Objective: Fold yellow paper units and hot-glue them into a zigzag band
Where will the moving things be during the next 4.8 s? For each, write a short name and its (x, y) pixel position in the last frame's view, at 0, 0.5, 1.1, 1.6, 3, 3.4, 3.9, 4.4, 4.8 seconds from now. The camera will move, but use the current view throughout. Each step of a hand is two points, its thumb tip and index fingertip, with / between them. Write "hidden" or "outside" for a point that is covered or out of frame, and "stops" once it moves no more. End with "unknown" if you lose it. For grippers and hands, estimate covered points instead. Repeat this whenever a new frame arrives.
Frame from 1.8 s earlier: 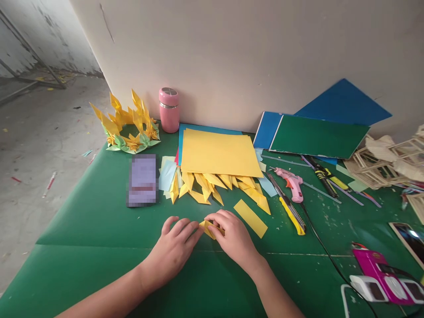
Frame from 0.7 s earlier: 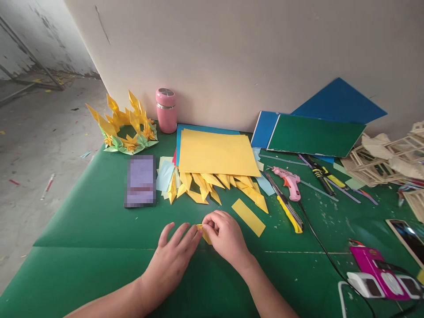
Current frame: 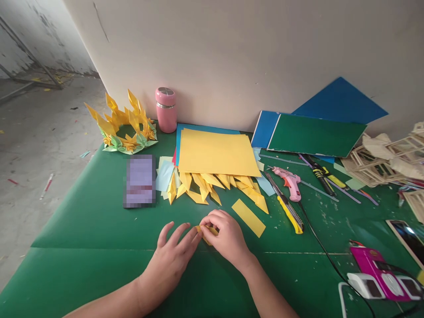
left hand: (185, 246)/(202, 235) (186, 244)/(200, 236) (186, 244)/(200, 236) (188, 242)/(202, 236) (184, 242)/(201, 234) (183, 238)/(199, 236) (186, 238)/(200, 235) (188, 239)/(201, 233) (187, 241)/(201, 233)
right hand: (204, 224)/(201, 230) (203, 226)/(199, 234) (213, 229)/(202, 232) (209, 227)/(208, 229) (207, 228)/(201, 236) (209, 228)/(202, 237) (208, 228)/(205, 238) (210, 231)/(203, 236) (213, 229)/(208, 234)

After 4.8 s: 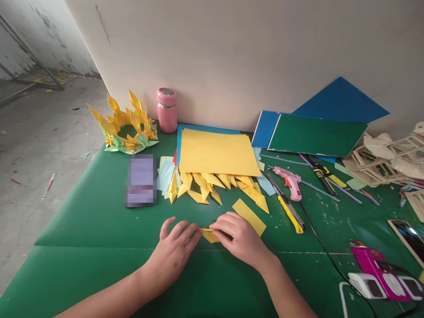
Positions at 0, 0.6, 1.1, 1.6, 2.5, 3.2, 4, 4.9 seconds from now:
left hand: (188, 240)/(202, 233) (188, 239)/(202, 233) (188, 242)/(202, 234) (188, 243)/(204, 233) (202, 235)/(198, 240) (203, 234)/(199, 239) (200, 228)/(200, 235) (195, 245)/(204, 239)
right hand: (214, 229)/(208, 233) (216, 228)/(212, 234) (218, 228)/(215, 237) (230, 229)/(216, 234) (211, 235)/(208, 242) (210, 234)/(207, 240) (216, 232)/(209, 231) (222, 230)/(213, 226)

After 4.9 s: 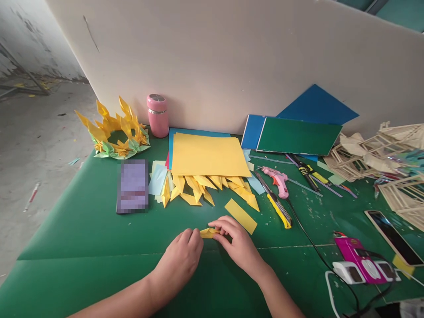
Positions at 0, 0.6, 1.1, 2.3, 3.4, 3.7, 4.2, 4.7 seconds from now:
folded yellow paper unit: (209, 232) (212, 234) (191, 209) hidden hidden hidden hidden hidden
yellow paper strip: (241, 216) (241, 216) (240, 217) (199, 219) (198, 221) (200, 223) (201, 226) (201, 229)
left hand: (190, 248)/(199, 242) (201, 236)/(201, 241) (180, 212)/(183, 217) (188, 223)/(195, 205) (191, 222)/(196, 217) (192, 222)/(195, 218) (193, 228)/(195, 229) (202, 242)/(198, 227)
right hand: (216, 231)/(207, 228) (239, 244)/(221, 235) (242, 224)/(240, 210) (207, 226)/(205, 226) (206, 222)/(201, 215) (208, 221)/(205, 222) (208, 224)/(205, 226) (206, 224)/(206, 227)

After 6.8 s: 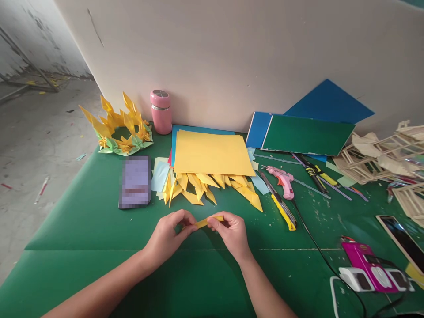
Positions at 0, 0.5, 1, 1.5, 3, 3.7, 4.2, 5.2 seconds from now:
left hand: (195, 223)/(193, 227) (197, 225)/(206, 228) (196, 225)/(207, 227) (197, 225)/(206, 226) (192, 229)/(196, 234) (180, 239)/(200, 230) (183, 240)/(201, 233) (173, 233)/(179, 233)
right hand: (207, 218)/(207, 222) (207, 217)/(209, 227) (208, 218)/(208, 223) (208, 217)/(208, 223) (208, 214)/(211, 211) (209, 214)/(210, 213) (207, 218)/(210, 212) (214, 217)/(205, 212)

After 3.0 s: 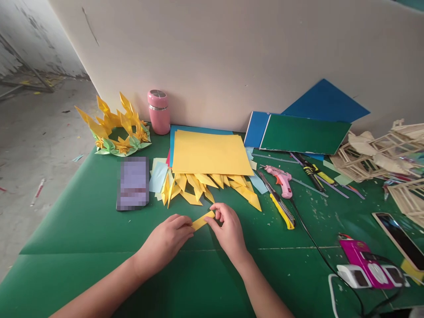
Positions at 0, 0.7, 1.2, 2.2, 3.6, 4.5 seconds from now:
left hand: (191, 230)/(195, 235) (179, 240)/(200, 231) (182, 241)/(201, 233) (172, 235)/(178, 234) (185, 229)/(188, 230) (184, 230)/(190, 226)
right hand: (208, 214)/(210, 212) (208, 214)/(209, 213) (206, 219)/(209, 213) (213, 217)/(204, 213) (196, 237)/(196, 244) (198, 234)/(198, 241)

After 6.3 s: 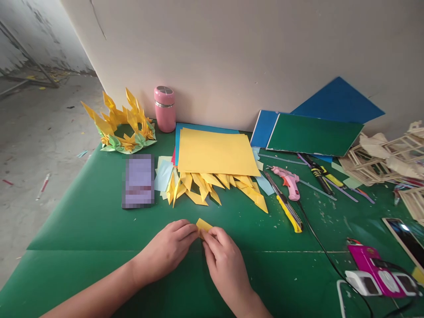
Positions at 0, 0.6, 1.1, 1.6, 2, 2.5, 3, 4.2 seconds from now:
yellow paper strip: (205, 228) (212, 242) (211, 241) (211, 245) stops
right hand: (208, 239)/(197, 233) (205, 221)/(199, 222) (206, 220)/(201, 226) (207, 223)/(200, 227) (208, 224)/(199, 228) (205, 220)/(201, 227) (206, 220)/(201, 226) (206, 224)/(199, 228)

